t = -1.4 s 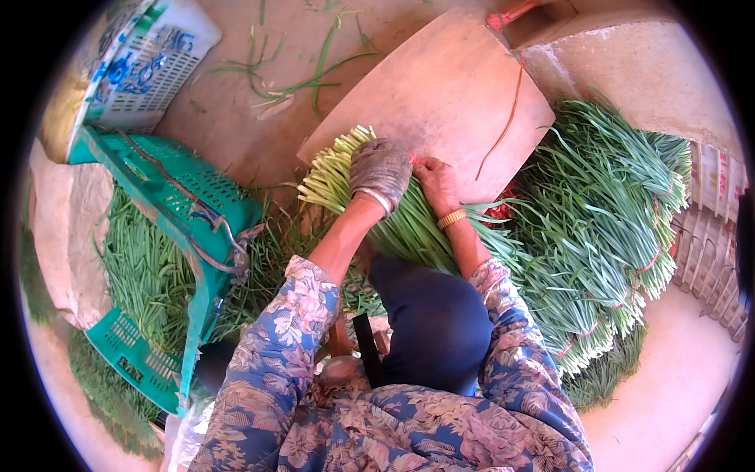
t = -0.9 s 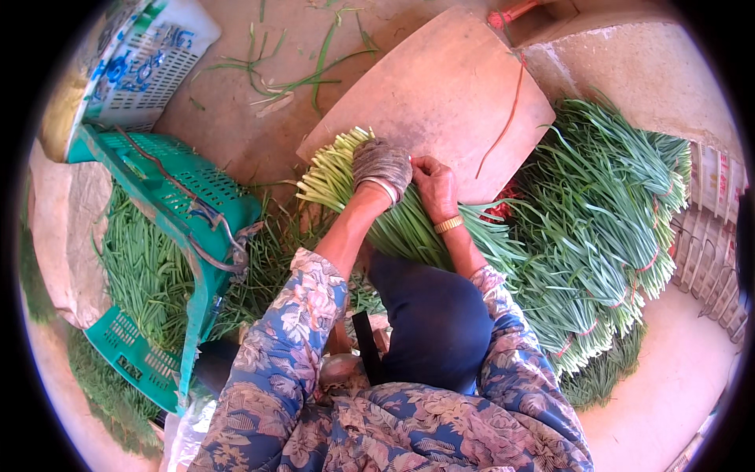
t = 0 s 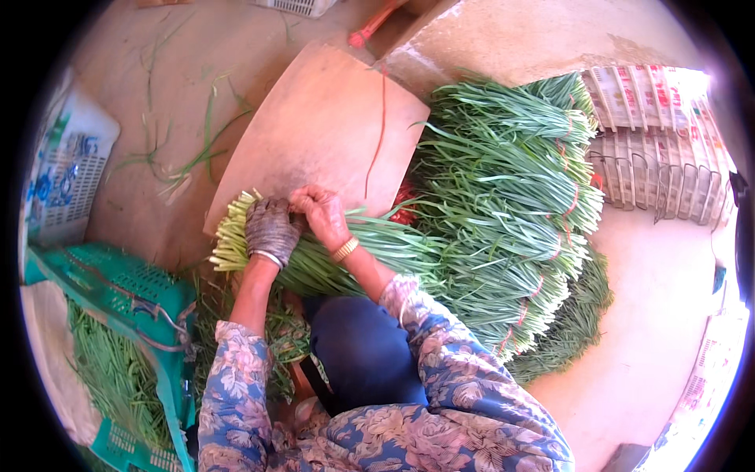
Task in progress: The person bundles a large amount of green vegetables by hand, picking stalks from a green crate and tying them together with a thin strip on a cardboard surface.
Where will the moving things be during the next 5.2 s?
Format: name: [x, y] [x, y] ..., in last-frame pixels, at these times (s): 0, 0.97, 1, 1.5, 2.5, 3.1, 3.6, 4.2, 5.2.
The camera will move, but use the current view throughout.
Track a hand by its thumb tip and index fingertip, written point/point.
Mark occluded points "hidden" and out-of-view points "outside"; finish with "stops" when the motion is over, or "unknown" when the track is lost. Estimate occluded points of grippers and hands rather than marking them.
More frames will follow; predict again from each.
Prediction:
bunch of green chives: [321, 254] [306, 207] [308, 207] [313, 205] [204, 180] [202, 209] [249, 172] [265, 158] [264, 164]
thin red tying strip: [291, 215] [268, 190] [264, 191] [278, 222] hidden hidden hidden [279, 219] [260, 211]
left hand: [295, 215]/[288, 209] [262, 224]/[262, 178] [263, 225]/[261, 181] [271, 216]/[280, 167] [245, 278]/[233, 249] [249, 292]/[231, 265] [262, 268]/[241, 239] [264, 229]/[248, 206] [290, 233]/[238, 213]
right hand: [289, 201]/[286, 202] [280, 174]/[277, 180] [275, 193]/[272, 199] [278, 260]/[274, 264] [258, 247]/[264, 180] [296, 218]/[282, 191] [273, 201]/[269, 197] [278, 211]/[281, 207] [300, 236]/[298, 232]

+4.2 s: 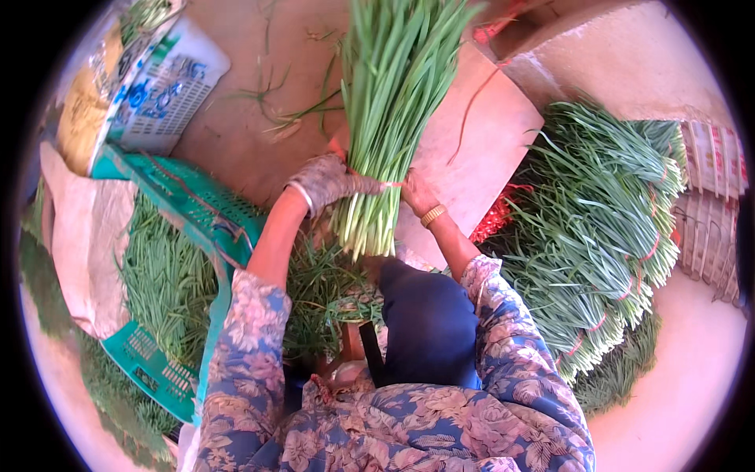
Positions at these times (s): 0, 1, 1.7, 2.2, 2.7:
bunch of green chives: [387, 124] [386, 129] [395, 120] [400, 136] [404, 140]
thin red tying strip: [387, 184] [371, 171] hidden hidden [364, 200]
left hand: [375, 188]/[361, 164] [395, 199]/[348, 168] [379, 196]/[371, 179] [357, 179]/[344, 149] [360, 189]/[338, 149]
right hand: [386, 177]/[389, 175] [406, 204]/[404, 201] [361, 156]/[350, 155] [363, 168]/[350, 165] [380, 214]/[369, 214]

